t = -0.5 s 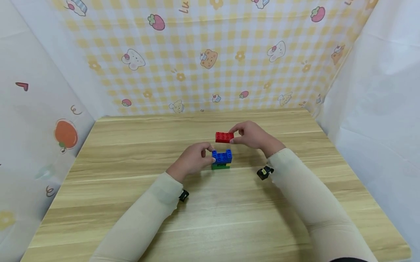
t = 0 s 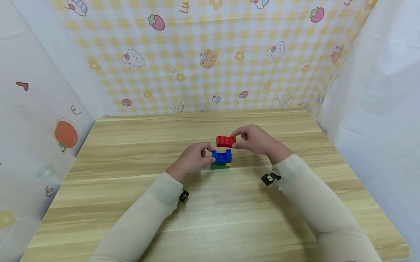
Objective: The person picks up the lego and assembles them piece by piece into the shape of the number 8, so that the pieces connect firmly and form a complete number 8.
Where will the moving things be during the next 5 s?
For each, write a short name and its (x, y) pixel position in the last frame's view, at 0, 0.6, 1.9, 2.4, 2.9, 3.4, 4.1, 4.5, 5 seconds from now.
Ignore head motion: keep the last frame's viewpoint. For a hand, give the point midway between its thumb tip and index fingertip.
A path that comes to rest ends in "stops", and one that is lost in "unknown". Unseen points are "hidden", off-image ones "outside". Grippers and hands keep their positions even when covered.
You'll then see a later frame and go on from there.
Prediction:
red lego brick: (226, 141) (225, 144) (222, 151) (222, 151) (222, 151) (220, 146) (218, 144) stops
left hand: (212, 157) (212, 157) (211, 157) (212, 154) (212, 153) (210, 147) (209, 152) (209, 157) (208, 156)
right hand: (229, 142) (228, 146) (224, 152) (225, 152) (224, 151) (222, 145) (220, 144) (220, 145) (219, 148)

